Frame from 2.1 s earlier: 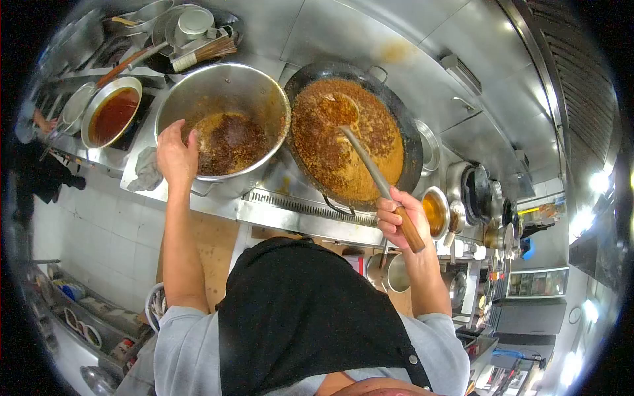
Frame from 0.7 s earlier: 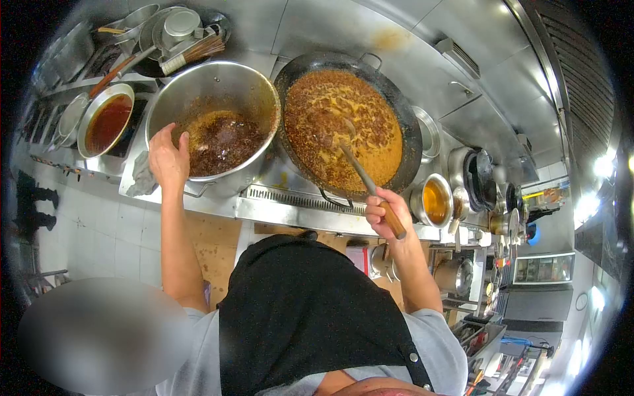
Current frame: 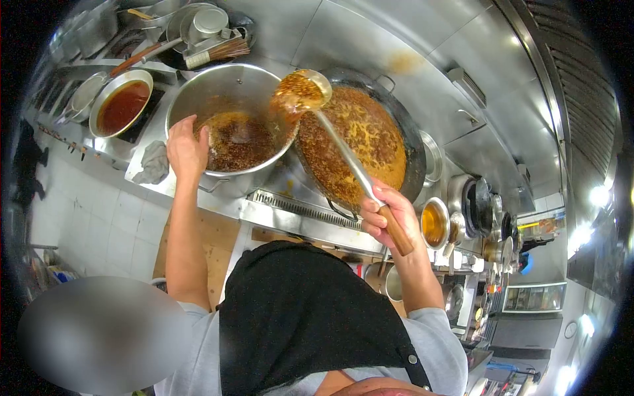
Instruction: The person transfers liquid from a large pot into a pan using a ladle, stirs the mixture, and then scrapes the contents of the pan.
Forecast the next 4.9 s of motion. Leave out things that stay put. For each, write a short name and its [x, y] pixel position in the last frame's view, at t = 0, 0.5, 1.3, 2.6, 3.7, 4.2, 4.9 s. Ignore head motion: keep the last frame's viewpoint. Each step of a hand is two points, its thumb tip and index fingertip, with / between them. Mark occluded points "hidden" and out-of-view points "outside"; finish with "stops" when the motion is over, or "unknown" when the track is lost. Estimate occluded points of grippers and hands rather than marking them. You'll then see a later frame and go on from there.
long metal ladle with wooden handle: [347, 153] [349, 141] [372, 181] [384, 179] [327, 156] [377, 168] [387, 226]
right hand: [378, 186]/[367, 178] [358, 194]/[362, 165] [392, 200]/[390, 202] [378, 203]/[378, 191] [354, 184]/[340, 171] [381, 212]/[385, 189] [403, 247]/[397, 245]

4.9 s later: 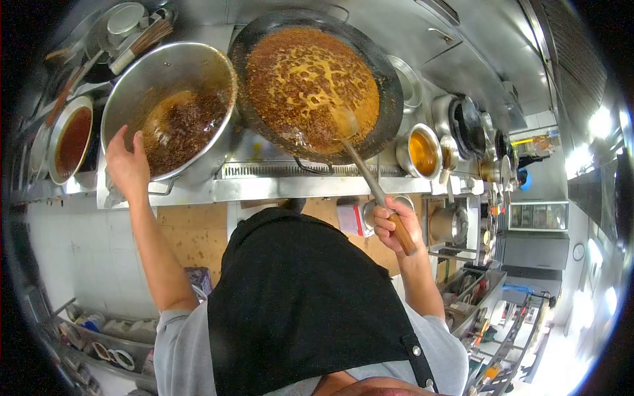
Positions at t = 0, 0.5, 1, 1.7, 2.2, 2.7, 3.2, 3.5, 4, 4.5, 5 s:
long metal ladle with wooden handle: [367, 175] [330, 130] [234, 126] [351, 116] [344, 142] [297, 116] [219, 125] [260, 93] [327, 68] [307, 125] [346, 129]
left hand: [137, 133]/[124, 127] [133, 136]/[120, 129] [130, 137]/[117, 132] [112, 157]/[106, 156] [111, 142]/[99, 146] [132, 129]/[112, 124] [127, 131]/[105, 127] [115, 135]/[95, 134] [114, 143]/[96, 146] stops
right hand: [389, 197]/[383, 196] [380, 169]/[361, 158] [264, 148]/[253, 136] [353, 151]/[358, 126] [370, 160]/[367, 167] [350, 152]/[334, 145] [247, 156]/[236, 135] [284, 145]/[284, 108] [326, 89]/[325, 84] [337, 145]/[336, 145] [383, 159]/[375, 153]

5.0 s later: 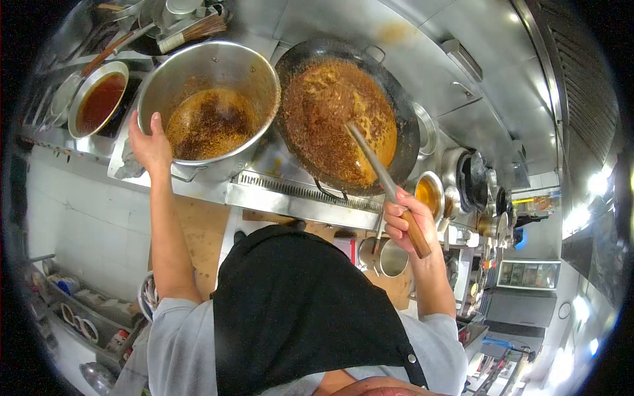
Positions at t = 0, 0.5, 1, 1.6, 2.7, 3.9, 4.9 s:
long metal ladle with wooden handle: [373, 161] [268, 132] [250, 113] [272, 118] [373, 178] [276, 126] [368, 166]
right hand: [401, 193]/[394, 187] [304, 149]/[297, 147] [275, 143]/[269, 124] [303, 183]/[301, 146] [389, 197]/[388, 200] [293, 166]/[291, 133] [387, 188]/[386, 188]

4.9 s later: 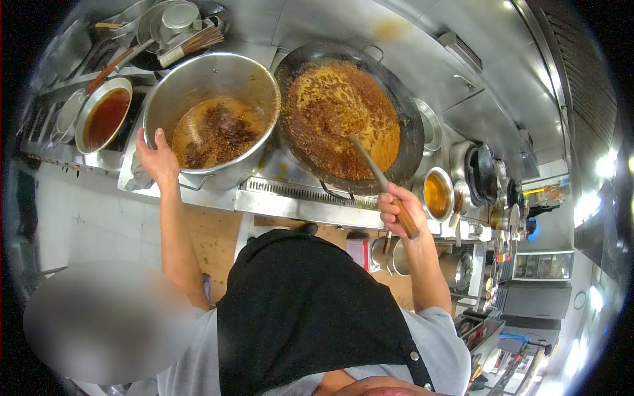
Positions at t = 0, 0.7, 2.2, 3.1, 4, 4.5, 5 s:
long metal ladle with wooden handle: [371, 164] [284, 140] [371, 156] [260, 138] [365, 158] [369, 147] [282, 145]
right hand: [391, 185]/[390, 185] [317, 162]/[307, 157] [393, 175]/[391, 177] [282, 166]/[273, 147] [379, 176]/[379, 177] [400, 176]/[392, 170] [312, 169]/[299, 159]

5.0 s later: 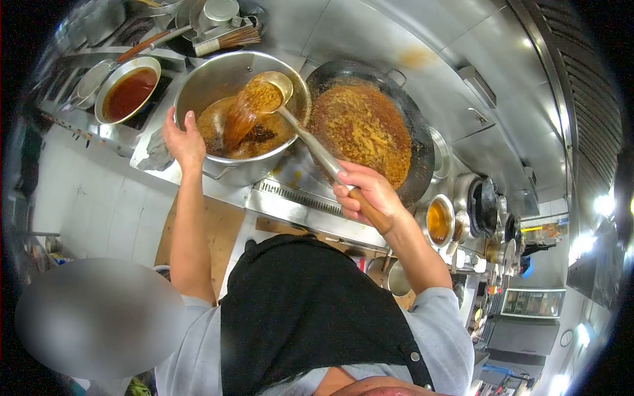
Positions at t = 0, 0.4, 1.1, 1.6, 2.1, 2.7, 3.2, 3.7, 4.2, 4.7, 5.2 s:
long metal ladle with wooden handle: [316, 148] [332, 133] [384, 175] [383, 154] [306, 148] [401, 173] [384, 175] [366, 147] [293, 139] [390, 147] [407, 189]
left hand: [190, 113]/[172, 109] [189, 112]/[172, 109] [191, 112]/[174, 108] [190, 112]/[172, 109] [189, 113]/[172, 109] [190, 111]/[173, 109] [191, 112]/[173, 108] [188, 112]/[172, 109] [187, 116]/[170, 113] [225, 272]/[210, 268] [238, 276]/[228, 271]
right hand: [341, 173]/[328, 164] [345, 183]/[349, 155] [398, 192]/[396, 193] [412, 187]/[403, 181] [323, 178]/[314, 159] [394, 196]/[398, 184] [403, 196]/[399, 198] [401, 184]/[385, 173] [308, 161]/[301, 148] [394, 186]/[394, 165] [416, 203]/[413, 203]

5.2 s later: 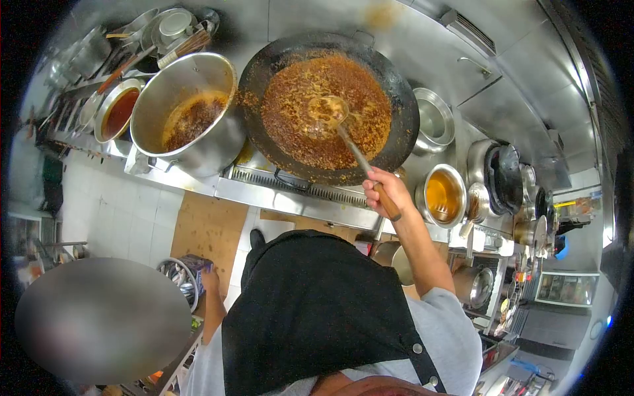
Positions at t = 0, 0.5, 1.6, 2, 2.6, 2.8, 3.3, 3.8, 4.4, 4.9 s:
long metal ladle with wooden handle: [357, 154] [347, 136] [215, 107] [365, 135] [334, 149] [334, 140] [208, 122] [199, 118] [266, 109] [377, 115]
left hand: [216, 262]/[210, 258] [147, 174]/[140, 173] [148, 139]/[133, 144] [147, 117]/[128, 117] [144, 120]/[127, 121] [139, 121]/[124, 127] [135, 139]/[125, 140] [150, 202]/[139, 200] [145, 161]/[132, 158] [137, 123]/[127, 128]
right hand: [370, 171]/[369, 172] [376, 159]/[375, 158] [231, 147]/[237, 121] [359, 169]/[367, 151] [354, 171]/[356, 173] [353, 165]/[354, 163] [233, 137]/[231, 138] [215, 140]/[211, 119] [278, 165]/[286, 132] [375, 140]/[384, 128]

